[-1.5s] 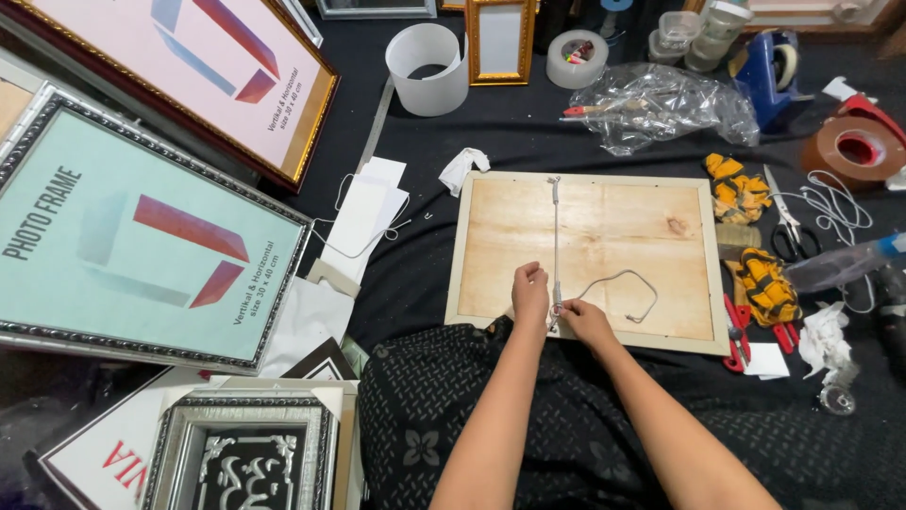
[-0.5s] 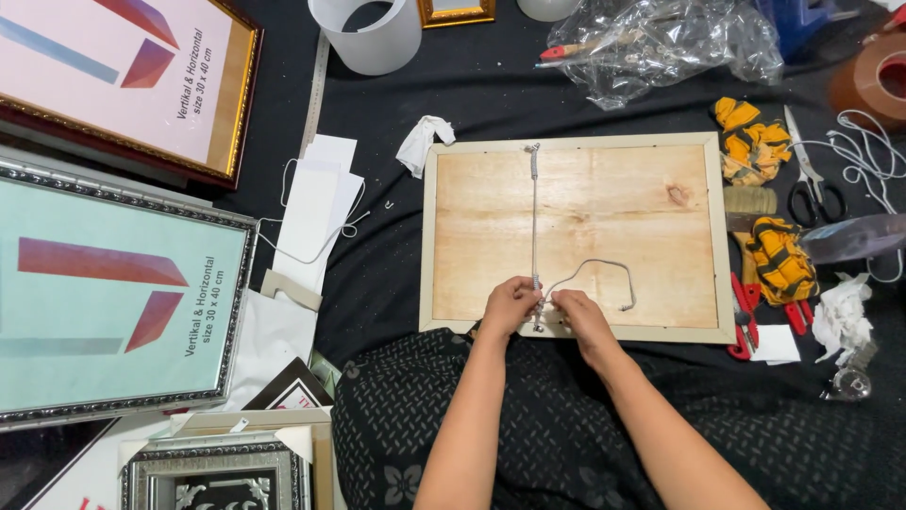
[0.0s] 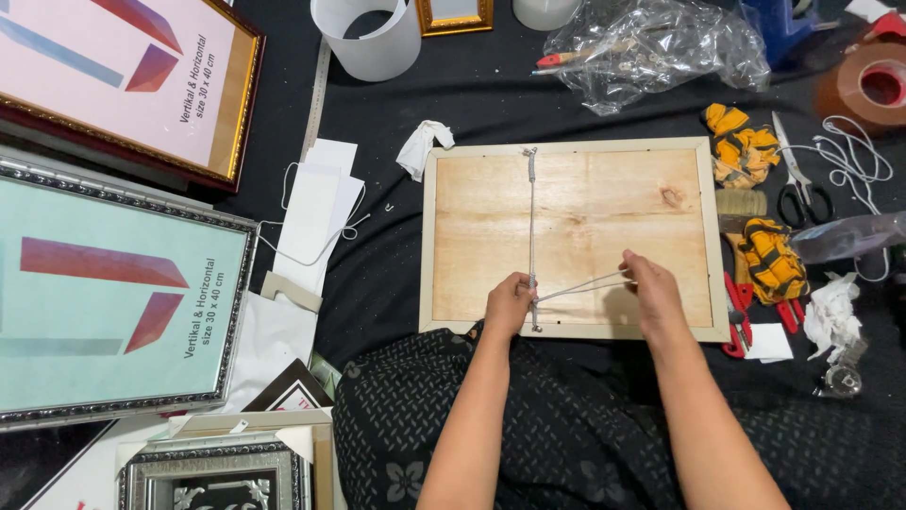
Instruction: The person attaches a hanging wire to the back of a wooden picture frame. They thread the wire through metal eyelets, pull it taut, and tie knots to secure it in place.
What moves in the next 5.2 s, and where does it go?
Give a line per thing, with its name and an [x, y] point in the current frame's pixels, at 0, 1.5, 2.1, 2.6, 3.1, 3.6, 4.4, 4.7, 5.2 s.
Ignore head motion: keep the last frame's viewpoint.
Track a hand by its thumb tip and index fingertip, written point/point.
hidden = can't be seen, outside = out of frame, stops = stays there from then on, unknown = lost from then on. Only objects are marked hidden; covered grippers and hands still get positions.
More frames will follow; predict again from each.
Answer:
right hand: [627, 252]/[621, 265] [544, 303]/[550, 302] [542, 305]/[539, 301] [532, 315]/[537, 310] [546, 312]/[551, 314] [553, 291]/[552, 300] [622, 266]/[636, 238] [547, 303]/[546, 297] [543, 301]/[549, 302]

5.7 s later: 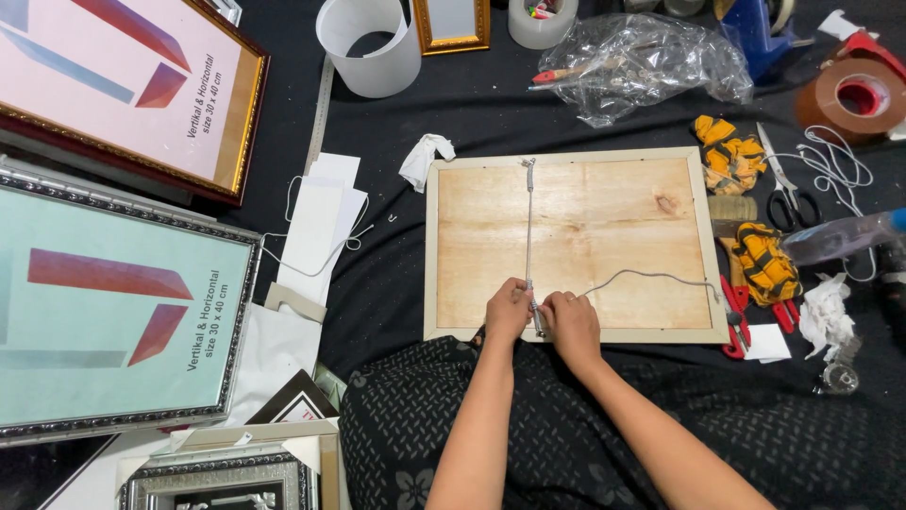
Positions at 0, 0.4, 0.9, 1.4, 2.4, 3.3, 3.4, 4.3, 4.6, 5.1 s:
right hand: [540, 308]/[548, 310] [541, 316]/[534, 313] [528, 324]/[536, 322] [539, 307]/[534, 315] [587, 280]/[595, 260] [543, 315]/[545, 311] [542, 316]/[545, 312] [527, 331]/[533, 325] [537, 323]/[540, 320] [540, 311]/[539, 317]

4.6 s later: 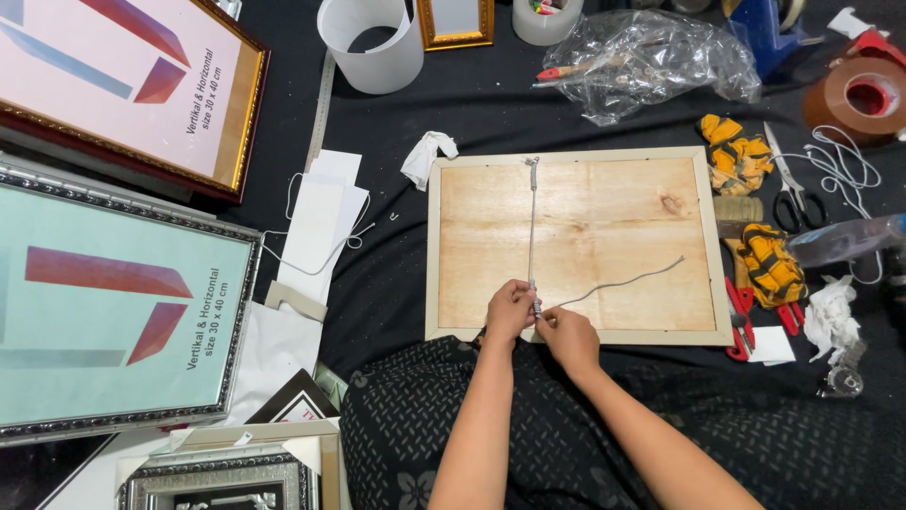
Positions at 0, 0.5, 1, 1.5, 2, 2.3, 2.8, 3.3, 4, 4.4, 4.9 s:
right hand: [539, 325]/[542, 322] [542, 312]/[540, 318] [529, 307]/[530, 316] [530, 330]/[537, 315] [590, 276]/[591, 286] [631, 241]/[638, 256] [544, 313]/[543, 309] [542, 314]/[545, 314] [526, 327]/[536, 318] [529, 320]/[539, 319] [540, 320]/[546, 322]

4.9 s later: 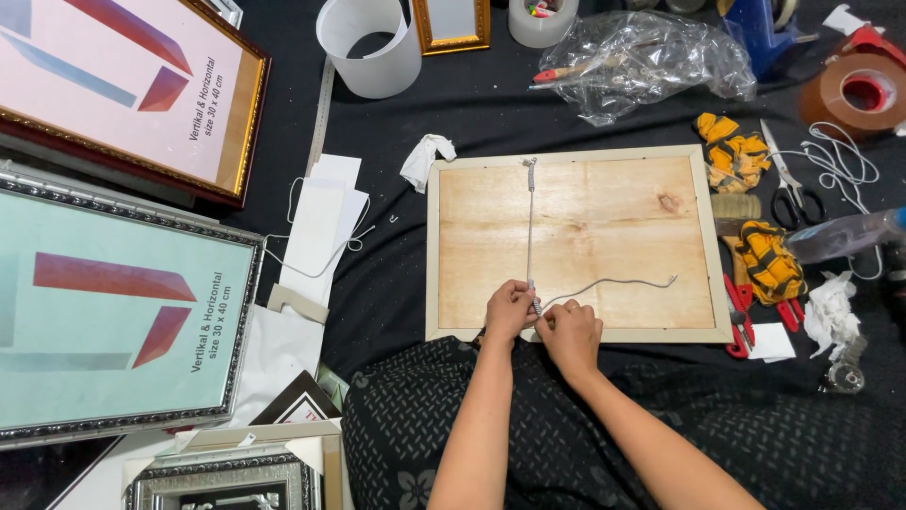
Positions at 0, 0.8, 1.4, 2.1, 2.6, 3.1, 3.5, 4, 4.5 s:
right hand: [542, 323]/[548, 325] [548, 302]/[546, 316] [614, 270]/[631, 250] [542, 317]/[544, 316] [537, 313]/[534, 315] [522, 327]/[531, 324] [539, 324]/[543, 325] [554, 300]/[554, 311] [613, 268]/[630, 292]

